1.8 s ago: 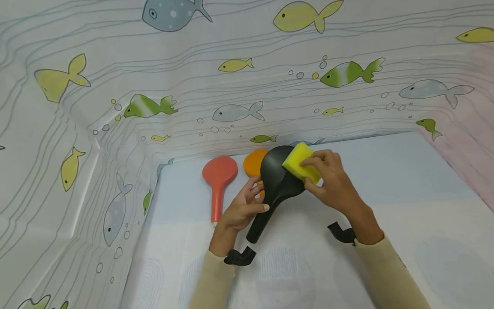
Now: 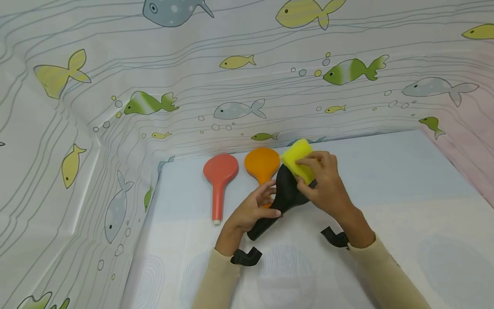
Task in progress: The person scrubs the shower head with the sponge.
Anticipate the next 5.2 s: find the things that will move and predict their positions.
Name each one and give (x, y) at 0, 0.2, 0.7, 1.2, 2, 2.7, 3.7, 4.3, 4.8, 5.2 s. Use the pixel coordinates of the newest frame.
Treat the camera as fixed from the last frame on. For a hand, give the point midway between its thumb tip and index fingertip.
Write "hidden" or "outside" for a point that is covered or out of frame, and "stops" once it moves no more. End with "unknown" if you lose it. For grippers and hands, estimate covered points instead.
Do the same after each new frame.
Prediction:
black shower head: (289, 191) (278, 201) (279, 201) (288, 185) (264, 165) (277, 174) (285, 176) (290, 194) stops
yellow sponge: (299, 160) (279, 178) (282, 176) (318, 155) (259, 196) (312, 154) (322, 153) (305, 165) (315, 160) (308, 160)
left hand: (276, 197) (275, 196) (275, 198) (269, 193) (247, 177) (261, 184) (267, 186) (281, 201) stops
right hand: (296, 172) (279, 190) (282, 188) (316, 160) (262, 208) (309, 161) (324, 152) (301, 174) (312, 167) (305, 170)

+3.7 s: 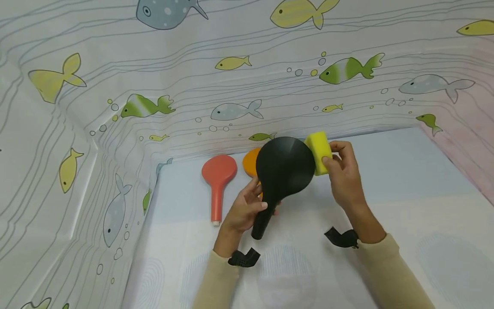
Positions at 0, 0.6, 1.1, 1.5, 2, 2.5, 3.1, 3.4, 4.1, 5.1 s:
black shower head: (282, 176) (288, 195) (288, 194) (286, 192) (281, 161) (269, 163) (278, 174) (282, 178) (275, 182) (286, 166)
yellow sponge: (319, 153) (301, 165) (312, 160) (305, 160) (272, 183) (268, 188) (308, 155) (306, 155) (288, 167) (271, 181)
left hand: (264, 186) (279, 201) (279, 200) (277, 201) (269, 194) (255, 182) (261, 186) (267, 188) stops
right hand: (321, 152) (298, 174) (309, 167) (302, 170) (274, 196) (272, 201) (304, 166) (303, 168) (288, 180) (273, 192)

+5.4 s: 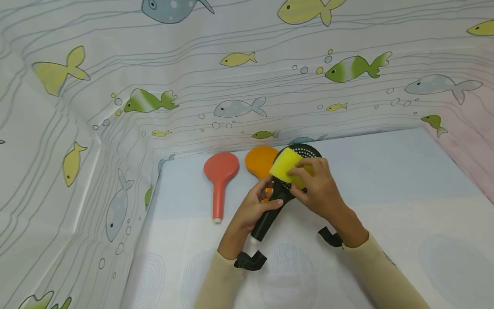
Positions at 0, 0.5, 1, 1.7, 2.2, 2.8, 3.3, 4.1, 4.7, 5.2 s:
black shower head: (283, 189) (292, 190) (299, 164) (293, 181) (271, 160) (264, 174) (264, 174) (271, 176) (259, 170) (262, 171)
yellow sponge: (289, 168) (302, 158) (277, 181) (323, 151) (272, 182) (282, 182) (282, 178) (269, 205) (278, 236) (275, 197)
left hand: (276, 189) (283, 194) (281, 195) (276, 189) (255, 174) (253, 178) (255, 178) (257, 178) (241, 169) (245, 172)
right hand: (289, 178) (299, 170) (279, 192) (319, 158) (271, 196) (283, 196) (282, 191) (275, 217) (285, 243) (281, 207)

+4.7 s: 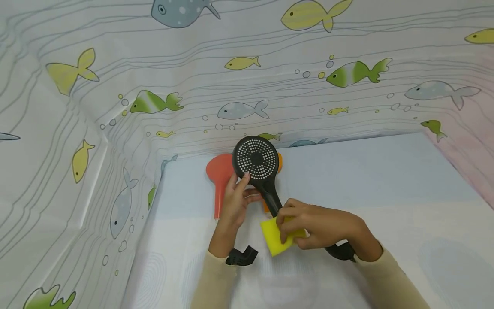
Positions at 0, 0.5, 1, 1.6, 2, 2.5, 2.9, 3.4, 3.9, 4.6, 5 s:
black shower head: (261, 171) (264, 172) (259, 170) (239, 168) (261, 174) (268, 174) (243, 171) (242, 174) (271, 179) (271, 183) (259, 176)
yellow sponge: (279, 235) (277, 197) (274, 194) (269, 213) (283, 172) (293, 168) (272, 195) (277, 204) (290, 172) (288, 177) (276, 213)
left hand: (244, 170) (247, 172) (243, 172) (234, 172) (253, 180) (258, 177) (236, 170) (239, 175) (271, 191) (264, 186) (243, 174)
right hand: (286, 242) (283, 207) (280, 207) (275, 223) (284, 188) (292, 174) (273, 205) (283, 217) (292, 183) (289, 188) (282, 228)

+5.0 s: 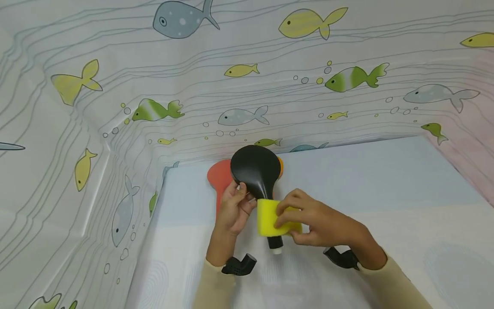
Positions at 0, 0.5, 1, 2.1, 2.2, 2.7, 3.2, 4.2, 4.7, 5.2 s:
black shower head: (259, 180) (257, 180) (269, 185) (270, 183) (273, 182) (264, 182) (253, 181) (259, 181) (270, 181) (294, 174)
yellow sponge: (276, 218) (274, 221) (287, 179) (274, 213) (275, 209) (270, 228) (269, 232) (277, 225) (309, 225) (360, 190)
left hand: (243, 179) (238, 175) (253, 177) (254, 181) (257, 182) (244, 176) (233, 176) (241, 177) (254, 176) (279, 168)
right hand: (282, 232) (284, 231) (286, 191) (280, 225) (280, 222) (279, 237) (278, 240) (284, 239) (315, 237) (359, 197)

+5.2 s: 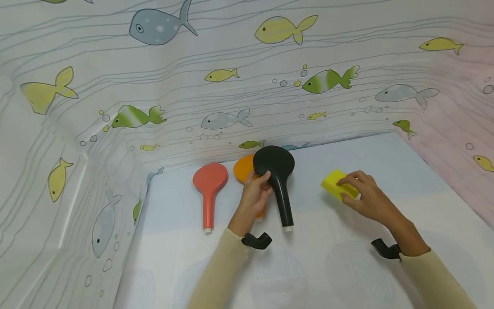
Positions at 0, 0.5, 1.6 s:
black shower head: (276, 173) (292, 171) (293, 170)
yellow sponge: (338, 185) (346, 181) (347, 175)
left hand: (262, 168) (280, 167) (282, 165)
right hand: (338, 192) (345, 187) (344, 178)

